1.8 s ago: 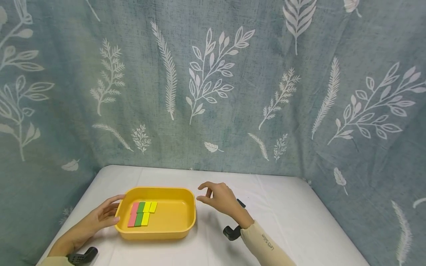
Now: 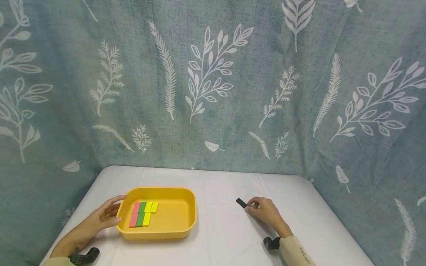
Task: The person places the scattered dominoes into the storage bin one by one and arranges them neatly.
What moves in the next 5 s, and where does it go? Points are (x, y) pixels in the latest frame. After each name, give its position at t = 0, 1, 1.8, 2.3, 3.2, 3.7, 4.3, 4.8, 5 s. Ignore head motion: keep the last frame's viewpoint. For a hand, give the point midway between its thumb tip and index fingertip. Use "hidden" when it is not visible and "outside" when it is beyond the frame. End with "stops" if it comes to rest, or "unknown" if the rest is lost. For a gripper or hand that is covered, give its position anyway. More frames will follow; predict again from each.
black domino: (242, 203) (240, 204) (241, 203) (240, 201) (229, 199) (220, 198) (209, 198) (199, 199) (195, 200)
right hand: (250, 204) (245, 201) (246, 201) (244, 200) (234, 198) (226, 196) (215, 197) (205, 198) (201, 198)

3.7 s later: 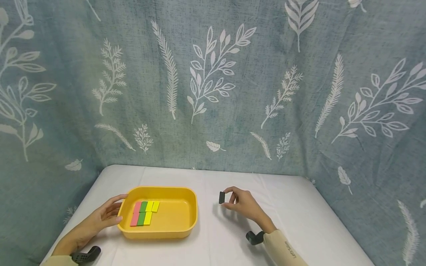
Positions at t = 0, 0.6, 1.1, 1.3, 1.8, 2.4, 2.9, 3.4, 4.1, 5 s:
black domino: (222, 198) (210, 198) (200, 199) (196, 199) (187, 202) (179, 204) (172, 206) (166, 212) (158, 216) (154, 218)
right hand: (227, 196) (216, 197) (206, 198) (202, 198) (193, 201) (186, 203) (179, 205) (174, 210) (165, 215) (162, 216)

